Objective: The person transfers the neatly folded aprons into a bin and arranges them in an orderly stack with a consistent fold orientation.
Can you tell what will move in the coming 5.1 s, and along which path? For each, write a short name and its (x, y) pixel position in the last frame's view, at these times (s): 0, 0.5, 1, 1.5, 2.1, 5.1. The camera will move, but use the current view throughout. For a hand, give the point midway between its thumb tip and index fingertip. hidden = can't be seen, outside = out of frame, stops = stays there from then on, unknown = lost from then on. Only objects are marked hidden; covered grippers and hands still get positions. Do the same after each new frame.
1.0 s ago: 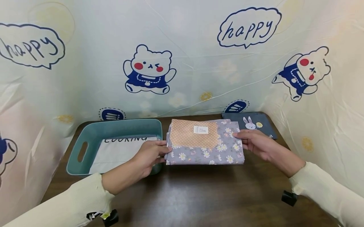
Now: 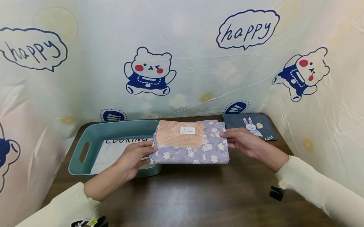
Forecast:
folded purple floral apron: (189, 143) (181, 141) (172, 140) (163, 140) (149, 141) (129, 153)
left hand: (151, 146) (143, 144) (133, 142) (123, 144) (110, 143) unknown
right hand: (215, 134) (207, 133) (198, 131) (189, 131) (175, 130) (151, 134)

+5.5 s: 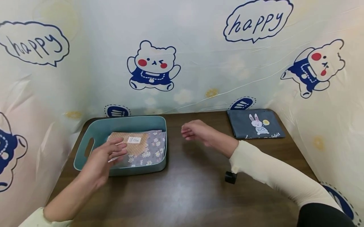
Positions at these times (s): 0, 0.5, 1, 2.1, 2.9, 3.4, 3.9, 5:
left hand: (117, 141) (155, 141) (184, 140) (232, 124) (232, 126) (227, 128) (228, 129) (223, 127)
right hand: (177, 128) (203, 125) (228, 129) unknown

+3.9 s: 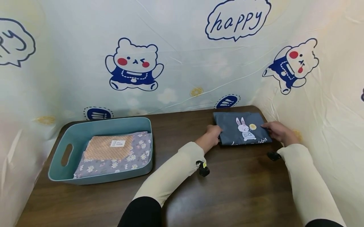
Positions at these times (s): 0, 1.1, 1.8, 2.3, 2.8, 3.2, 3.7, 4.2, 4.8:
folded dark blue rabbit apron: (242, 128) (240, 128) (237, 128) (234, 128) (230, 125) (226, 125) (219, 124) (211, 125) (201, 130)
left hand: (214, 128) (209, 126) (205, 125) (201, 125) (197, 120) (192, 122) (184, 122) (175, 124) (162, 129)
right hand: (256, 127) (256, 125) (252, 127) (249, 126) (248, 125) (246, 121) (241, 123) (234, 122) (224, 124)

